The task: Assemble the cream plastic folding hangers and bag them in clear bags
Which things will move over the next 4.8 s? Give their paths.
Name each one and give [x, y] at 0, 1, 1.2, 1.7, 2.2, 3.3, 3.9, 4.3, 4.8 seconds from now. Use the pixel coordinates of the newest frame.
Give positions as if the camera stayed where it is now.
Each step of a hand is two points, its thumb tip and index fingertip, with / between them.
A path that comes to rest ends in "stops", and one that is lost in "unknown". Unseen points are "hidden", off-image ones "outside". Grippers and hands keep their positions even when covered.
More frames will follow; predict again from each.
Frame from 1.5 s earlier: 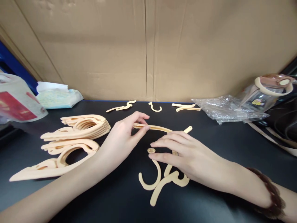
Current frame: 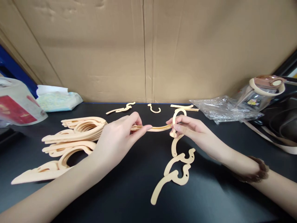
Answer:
cream curved hanger arm: [153, 129] [149, 133] [144, 137] [136, 145] [133, 143] [131, 152] [135, 150] [137, 151] [140, 149]
cream hanger hook: [177, 116] [180, 120] [181, 123] [189, 112] [183, 115] [177, 115] [174, 121] [168, 128] [169, 128]
left hand: [148, 125]/[137, 130] [139, 119]/[129, 130] [157, 137]/[137, 140] [162, 144]/[151, 145] [157, 148]/[148, 152] [164, 151]/[144, 162] [162, 154]/[148, 160] [165, 156]/[151, 159] [167, 156]/[151, 159]
right hand: [173, 124]/[173, 129] [175, 133]/[177, 137] [175, 140]/[177, 143] [183, 118]/[178, 125] [179, 127]/[172, 133] [179, 126]/[175, 125] [171, 132]/[170, 113] [165, 141]/[163, 126] [167, 139]/[165, 130]

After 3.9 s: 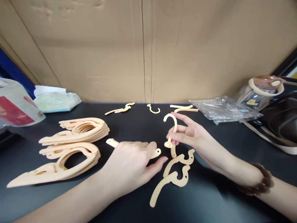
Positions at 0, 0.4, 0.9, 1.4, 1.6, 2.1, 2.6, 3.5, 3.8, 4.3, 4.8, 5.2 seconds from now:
cream curved hanger arm: [134, 152] [136, 153] [139, 151] [141, 152] [140, 153] [140, 153] [140, 151] [138, 150] [138, 147] [137, 148] [147, 160] [141, 163]
cream curved hanger arm: [174, 149] [174, 149] [174, 149] [174, 149] [174, 149] [174, 149] [174, 149] [174, 149] [174, 149] [174, 149] [174, 149] [178, 140]
cream hanger hook: [174, 123] [167, 130] [168, 129] [166, 133] [165, 133] [164, 133] [165, 134] [162, 137] [171, 127] [176, 122] [161, 118] [152, 119]
left hand: [162, 156]/[147, 162] [164, 158]/[150, 161] [167, 157]/[150, 161] [167, 160]/[150, 165] [168, 161]/[149, 167] [168, 156]/[148, 166] [169, 159]/[149, 164] [167, 159]/[152, 166] [164, 154]/[153, 153] [157, 144]/[162, 139] [162, 142]/[165, 143] [158, 139]/[159, 139]
right hand: [170, 133]/[169, 114] [165, 143]/[162, 127] [166, 141]/[164, 131] [164, 144]/[161, 134] [163, 145]/[161, 136] [160, 147]/[162, 138] [162, 151]/[164, 140] [157, 153]/[165, 142] [163, 142]/[171, 134] [170, 136]/[178, 132] [178, 141]/[171, 137] [171, 139]/[172, 143]

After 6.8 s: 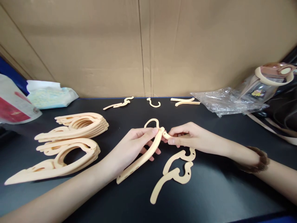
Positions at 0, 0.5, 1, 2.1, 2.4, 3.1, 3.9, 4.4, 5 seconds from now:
cream curved hanger arm: [143, 159] [141, 165] [140, 167] [137, 172] [142, 173] [141, 171] [141, 170] [139, 172] [139, 169]
cream curved hanger arm: [179, 138] [179, 137] [180, 138] [177, 145] [178, 143] [181, 135] [181, 141] [179, 138] [181, 140]
left hand: [162, 128]/[170, 138] [161, 132]/[169, 137] [163, 133]/[169, 138] [165, 137]/[163, 147] [163, 135]/[168, 137] [166, 140]/[170, 142] [167, 139]/[170, 135] [168, 143]/[170, 140] [167, 139]/[170, 135]
right hand: [168, 141]/[175, 148] [168, 143]/[170, 148] [169, 146]/[169, 150] [168, 154]/[172, 156] [169, 151]/[172, 151] [170, 145]/[168, 146] [170, 153]/[173, 151] [169, 150]/[170, 148] [171, 155]/[174, 151]

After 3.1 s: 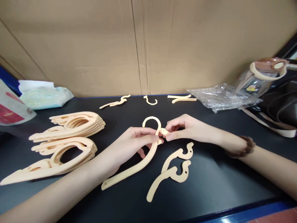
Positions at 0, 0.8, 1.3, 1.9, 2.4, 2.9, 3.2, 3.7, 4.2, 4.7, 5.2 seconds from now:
cream curved hanger arm: [137, 168] [137, 167] [136, 169] [135, 166] [138, 163] [137, 162] [138, 161] [138, 160] [142, 151] [151, 126] [151, 127]
cream curved hanger arm: [175, 131] [176, 137] [174, 134] [176, 136] [175, 134] [177, 136] [177, 135] [175, 136] [175, 134] [181, 116] [180, 122]
cream hanger hook: [155, 121] [154, 119] [155, 122] [154, 119] [156, 122] [156, 118] [157, 119] [157, 119] [156, 116] [165, 98] [165, 99]
left hand: [161, 136]/[166, 139] [162, 135]/[166, 131] [164, 140]/[166, 137] [162, 135]/[165, 131] [165, 141]/[165, 142] [163, 136]/[166, 132] [163, 138]/[167, 133] [164, 137]/[166, 137] [161, 135]/[161, 137] [151, 130]/[157, 123] [145, 131]/[156, 124]
right hand: [165, 141]/[163, 142] [165, 149]/[169, 147] [164, 146]/[166, 145] [167, 150]/[170, 147] [166, 147]/[165, 145] [166, 150]/[168, 146] [167, 152]/[166, 147] [165, 152]/[165, 148] [160, 146]/[163, 144] [166, 117]/[167, 121] [166, 118]/[168, 106]

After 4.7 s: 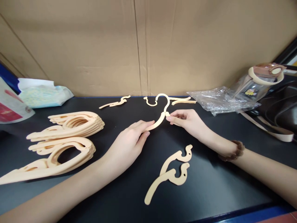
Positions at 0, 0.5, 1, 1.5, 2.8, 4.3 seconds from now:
cream curved hanger arm: [151, 127] [151, 128] [155, 139] [152, 138] [163, 120] [164, 130]
cream curved hanger arm: [181, 118] [179, 123] [189, 130] [188, 129] [204, 127] [196, 120]
cream hanger hook: [165, 100] [165, 100] [168, 115] [168, 114] hidden [186, 104]
cream notched hanger end piece: [167, 176] [167, 176] [156, 165] [161, 146] [138, 127] [142, 131]
cream notched hanger end piece: [176, 155] [176, 155] [165, 165] [168, 145] stops
left hand: [150, 131]/[156, 124] [145, 132]/[156, 125] [155, 138]/[164, 122] [167, 156]/[163, 127] [140, 116]/[145, 129] [151, 130]/[140, 137]
right hand: [165, 119]/[167, 122] [166, 120]/[168, 108] [162, 173]/[160, 174] [170, 128]/[160, 130] [165, 123]/[166, 124] [163, 134]/[166, 133]

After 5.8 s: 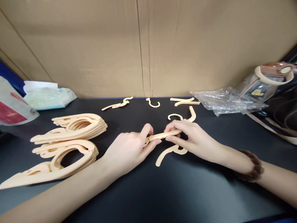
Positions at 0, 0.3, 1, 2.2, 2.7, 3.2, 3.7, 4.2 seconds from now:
cream curved hanger arm: [167, 134] [168, 133] [170, 136] [162, 108] [161, 113] [152, 119] [149, 136] [147, 134]
cream curved hanger arm: [192, 116] [193, 117] [192, 118] [197, 105] [194, 107] [187, 120] [186, 131] [183, 131]
cream hanger hook: [176, 116] [177, 116] [178, 114] [188, 72] [181, 77] [174, 90] [160, 116] [155, 115]
cream notched hanger end piece: [146, 141] [131, 140] [139, 133] [146, 92] [144, 115] [135, 112] [131, 118] [130, 112]
left hand: [157, 140]/[149, 139] [153, 139]/[152, 137] [156, 141]/[152, 136] [150, 129]/[152, 109] [148, 128]/[148, 114] [138, 119]/[142, 102] [133, 114]/[121, 86] [134, 112]/[110, 78]
right hand: [167, 137]/[168, 137] [167, 137]/[168, 136] [188, 113]/[185, 115] [188, 103]/[194, 106] [185, 108]/[193, 111] [179, 122]/[186, 122] [173, 138]/[183, 136] [170, 137]/[179, 135]

